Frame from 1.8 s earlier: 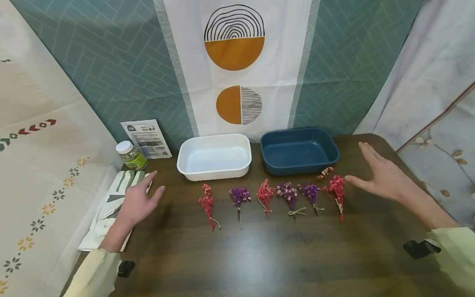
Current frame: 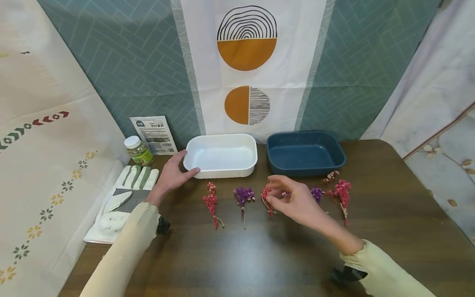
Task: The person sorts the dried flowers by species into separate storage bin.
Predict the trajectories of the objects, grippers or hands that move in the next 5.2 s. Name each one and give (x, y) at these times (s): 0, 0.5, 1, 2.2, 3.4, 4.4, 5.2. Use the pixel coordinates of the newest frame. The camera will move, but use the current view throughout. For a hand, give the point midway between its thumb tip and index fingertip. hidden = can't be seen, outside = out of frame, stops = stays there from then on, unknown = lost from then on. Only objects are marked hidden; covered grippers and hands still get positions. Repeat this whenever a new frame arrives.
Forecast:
red dried flower sprig: (212, 202) (212, 202) (212, 202) (210, 201) (209, 203) (216, 178) (216, 160)
right hand: (265, 190) (236, 201) (213, 206) (211, 206) (212, 206) (221, 184) (221, 163)

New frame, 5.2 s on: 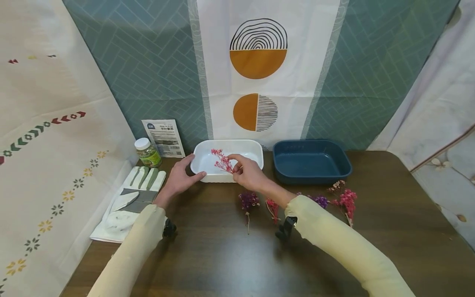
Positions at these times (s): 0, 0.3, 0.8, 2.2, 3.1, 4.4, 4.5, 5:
right hand: (228, 167) (224, 162) (221, 159) (220, 167) (224, 160) (241, 179) (243, 180) (248, 191)

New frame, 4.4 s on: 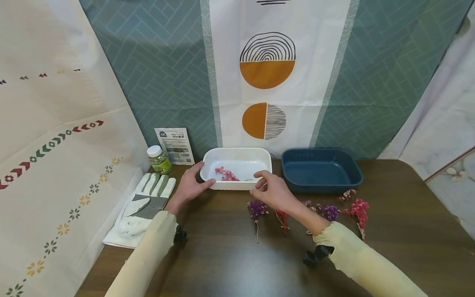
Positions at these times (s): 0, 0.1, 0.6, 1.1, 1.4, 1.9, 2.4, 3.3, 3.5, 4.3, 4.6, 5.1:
purple dried flower sprig: (257, 210) (257, 210) (257, 210) (257, 210) (257, 210) (256, 210) (255, 209) (252, 209) (252, 209) (251, 207) (249, 199) (250, 184)
right hand: (250, 185) (252, 187) (256, 198) (256, 208) (255, 212) (256, 213) (255, 210) (253, 211) (253, 211) (251, 208) (251, 201) (251, 187)

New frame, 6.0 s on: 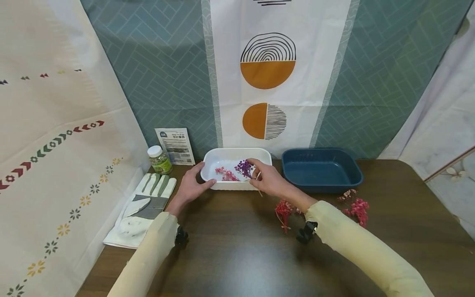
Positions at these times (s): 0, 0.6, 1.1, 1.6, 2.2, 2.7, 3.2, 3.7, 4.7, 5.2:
purple dried flower sprig: (245, 169) (240, 163) (237, 162) (236, 163) (237, 164) (237, 166) (238, 169) stops
right hand: (246, 171) (242, 165) (238, 163) (237, 163) (237, 165) (235, 167) (237, 170) (238, 171) (247, 160) (259, 167)

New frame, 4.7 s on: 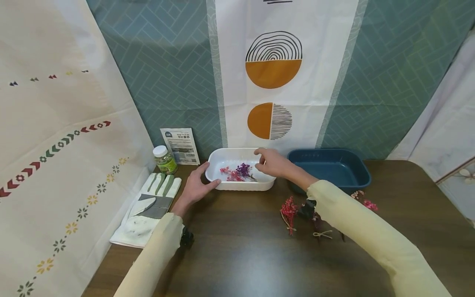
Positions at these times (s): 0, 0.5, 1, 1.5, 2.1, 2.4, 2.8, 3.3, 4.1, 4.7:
right hand: (252, 160) (264, 167) (279, 179) (289, 197) (291, 215) (288, 217) (288, 215) (286, 212) stops

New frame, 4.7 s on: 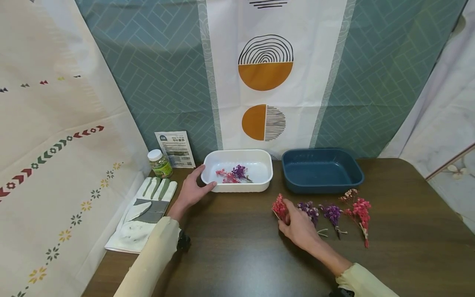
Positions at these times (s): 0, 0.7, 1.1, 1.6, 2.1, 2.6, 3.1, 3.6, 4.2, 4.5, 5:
red dried flower sprig: (280, 208) (278, 199) (276, 191) (271, 181) (262, 168) (255, 161) (250, 158) (247, 161) (246, 166) (244, 170) (245, 170)
right hand: (279, 212) (277, 203) (275, 195) (269, 185) (261, 172) (254, 164) (249, 160) (247, 163) (244, 168) (244, 170) (244, 172)

